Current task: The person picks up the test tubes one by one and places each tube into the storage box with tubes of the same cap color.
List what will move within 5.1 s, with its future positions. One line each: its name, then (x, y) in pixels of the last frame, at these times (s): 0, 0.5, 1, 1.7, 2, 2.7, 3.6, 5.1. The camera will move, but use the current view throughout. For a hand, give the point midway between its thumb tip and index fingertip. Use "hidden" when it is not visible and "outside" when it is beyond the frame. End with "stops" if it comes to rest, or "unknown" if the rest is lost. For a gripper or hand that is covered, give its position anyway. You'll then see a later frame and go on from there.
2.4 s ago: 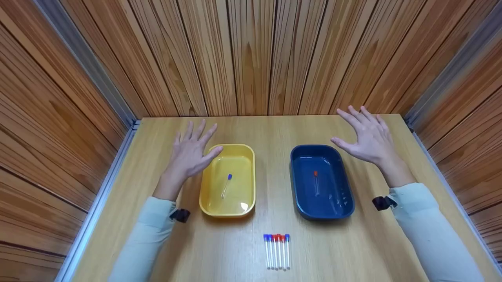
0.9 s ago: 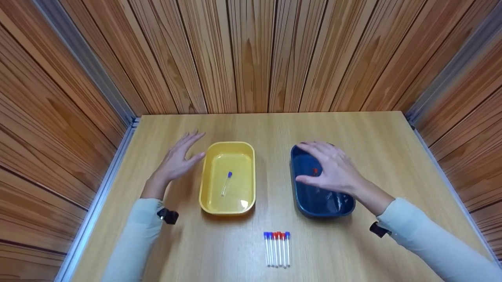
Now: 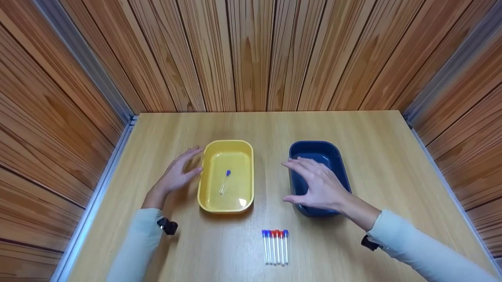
right hand: (287, 181) (281, 195) (280, 204) (279, 223) (281, 230) (285, 244) (286, 247) (283, 241)

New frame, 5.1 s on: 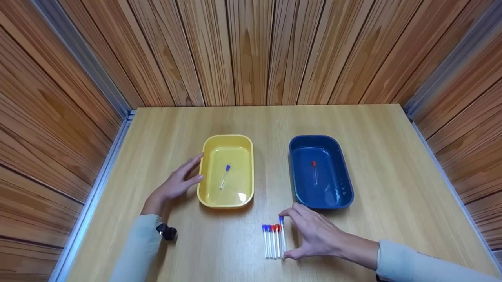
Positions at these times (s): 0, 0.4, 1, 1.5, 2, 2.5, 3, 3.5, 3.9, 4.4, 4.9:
blue-capped test tube: (283, 234) (276, 214) (264, 197) (253, 187) (241, 179) (232, 168) (226, 160) (219, 157) (218, 160) (211, 168) (215, 166)
right hand: (283, 236) (277, 215) (266, 195) (254, 187) (243, 178) (234, 168) (227, 161) (222, 157) (220, 160) (213, 167) (217, 166)

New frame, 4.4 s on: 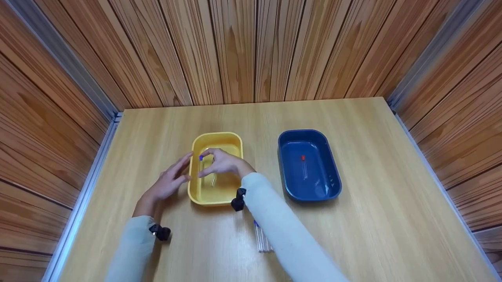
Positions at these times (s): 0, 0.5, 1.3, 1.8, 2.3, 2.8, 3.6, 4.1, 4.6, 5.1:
right hand: (203, 166) (207, 164) (208, 166) (209, 166) (207, 161) (207, 156) (215, 158) (227, 165) (238, 185) (250, 210)

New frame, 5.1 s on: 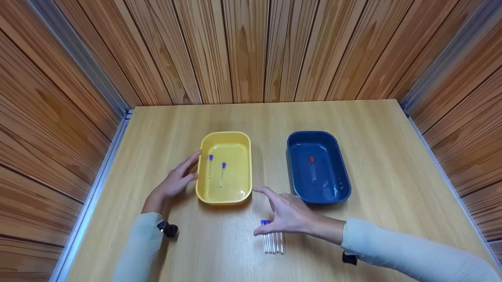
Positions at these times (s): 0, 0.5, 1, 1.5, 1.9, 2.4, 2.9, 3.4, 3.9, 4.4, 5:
blue-capped test tube: (264, 237) (264, 237) (264, 237) (265, 237) (264, 234) (265, 221) (259, 205) (250, 189) (240, 173) (230, 161) (220, 155)
right hand: (257, 210) (262, 231) (267, 240) (267, 239) (267, 235) (266, 219) (259, 205) (251, 187) (241, 173) (231, 162) (222, 155)

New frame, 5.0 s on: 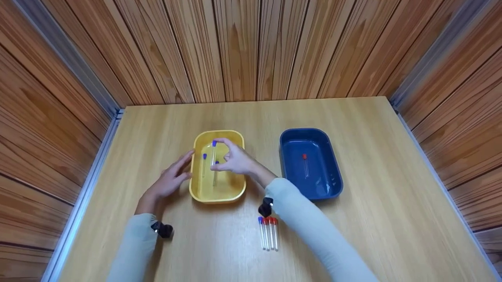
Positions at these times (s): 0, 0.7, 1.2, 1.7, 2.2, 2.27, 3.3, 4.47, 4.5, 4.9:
blue-capped test tube: (213, 154) (207, 153) (204, 159) (204, 163) (206, 166) stops
right hand: (215, 154) (209, 153) (207, 159) (206, 164) (208, 166) (208, 166) (207, 158) (209, 166) (209, 167) (221, 179)

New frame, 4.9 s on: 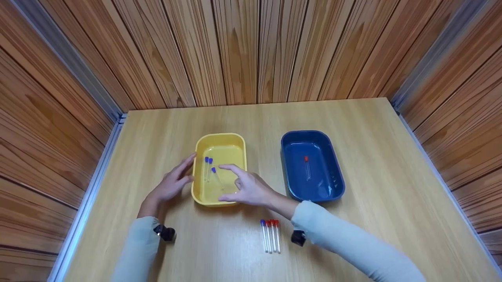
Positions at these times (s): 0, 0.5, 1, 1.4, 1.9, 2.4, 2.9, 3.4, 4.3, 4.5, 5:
blue-capped test tube: (264, 236) (264, 236) (264, 236) (264, 236) (264, 236) (264, 236) (265, 235) (266, 229) (251, 194) (248, 182) (241, 169)
right hand: (223, 182) (238, 189) (253, 215) (259, 230) (264, 237) (268, 239) (269, 238) (268, 230) (252, 192) (250, 182) (242, 169)

